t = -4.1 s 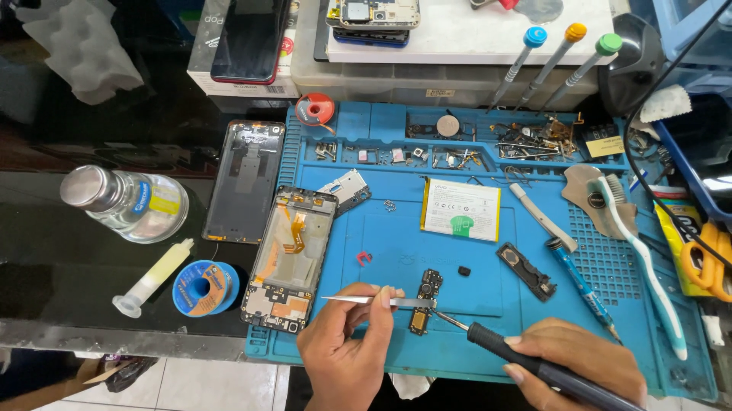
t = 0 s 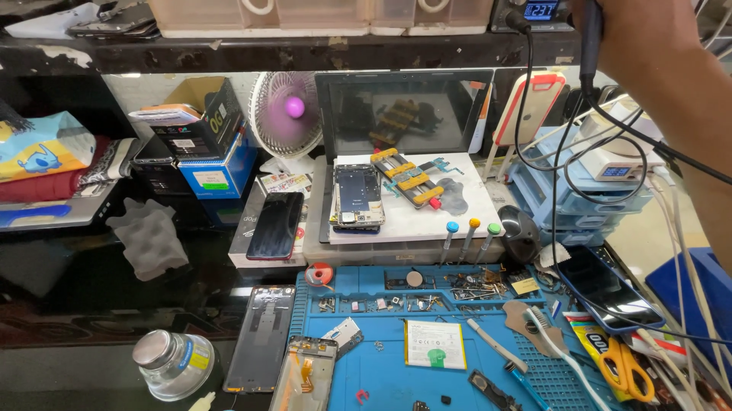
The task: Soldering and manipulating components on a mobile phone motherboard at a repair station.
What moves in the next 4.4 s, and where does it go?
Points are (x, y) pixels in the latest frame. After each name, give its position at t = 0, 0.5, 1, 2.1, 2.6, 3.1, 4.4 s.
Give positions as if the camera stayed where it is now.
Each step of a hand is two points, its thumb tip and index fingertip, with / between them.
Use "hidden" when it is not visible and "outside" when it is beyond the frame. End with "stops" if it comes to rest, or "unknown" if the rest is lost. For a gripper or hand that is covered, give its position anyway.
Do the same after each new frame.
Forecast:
metal tweezers: hidden hidden (384, 391) (383, 396) outside outside outside

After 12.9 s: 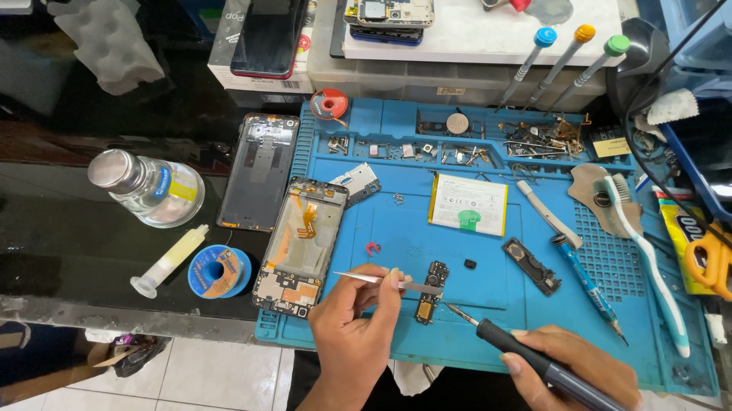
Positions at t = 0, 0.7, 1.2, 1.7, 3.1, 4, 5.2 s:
black-handled soldering iron: (541, 363) (553, 352) (555, 353) (553, 350) (555, 341) stops
metal tweezers: (388, 281) (388, 281) (389, 282) (364, 274) (382, 289) stops
left hand: (396, 280)/(392, 278) (396, 279)/(391, 277) (396, 280)/(393, 276) (369, 275)/(366, 263) (397, 289)/(436, 260) (423, 323)/(410, 267) (396, 294)/(392, 304)
right hand: (510, 353)/(518, 331) (530, 350)/(540, 330) (533, 351)/(543, 330) (537, 353)/(544, 331) (550, 351)/(562, 328) (550, 363)/(563, 324) (551, 356)/(562, 328)

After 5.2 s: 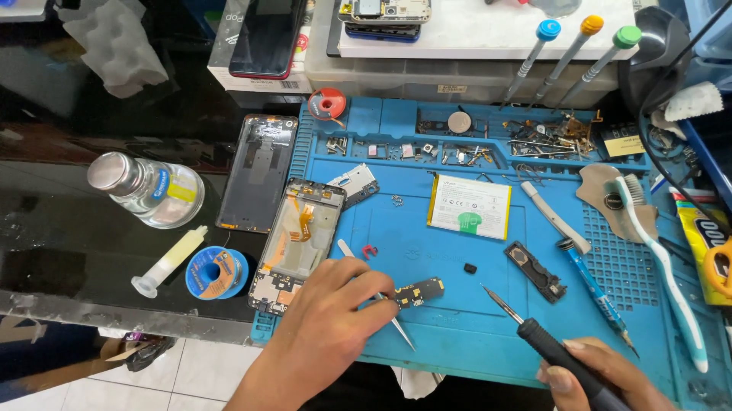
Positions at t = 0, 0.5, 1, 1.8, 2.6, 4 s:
black-handled soldering iron: (557, 355) (550, 356) stops
small black circuit board: (412, 295) (411, 295) (415, 296) (433, 297) (434, 300) (433, 285)
left hand: (390, 301)/(385, 311) (390, 300)/(385, 310) (394, 300)/(394, 309) (407, 303)/(416, 308) (408, 307)/(410, 320) (415, 292)/(414, 278)
right hand: (552, 368)/(565, 339) (543, 366)/(559, 342) (539, 372)/(554, 342) stops

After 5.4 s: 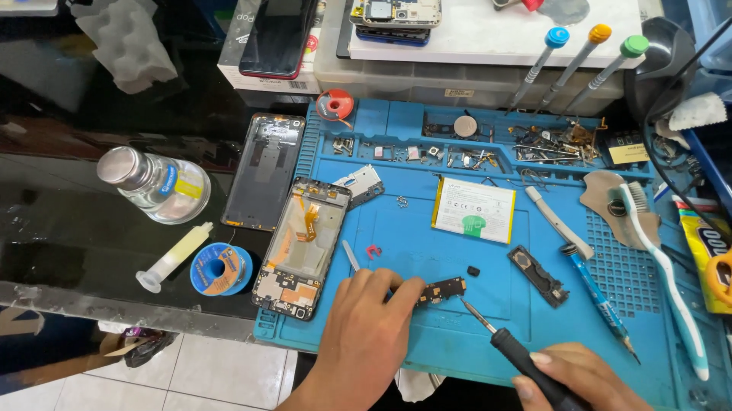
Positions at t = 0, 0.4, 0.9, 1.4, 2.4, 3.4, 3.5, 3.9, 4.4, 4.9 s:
black-handled soldering iron: (528, 365) (511, 367) (504, 362) stops
left hand: (399, 296)/(417, 290) (426, 312)/(418, 289) stops
right hand: (515, 376)/(533, 346) (501, 379)/(514, 343) (493, 365)/(506, 348) stops

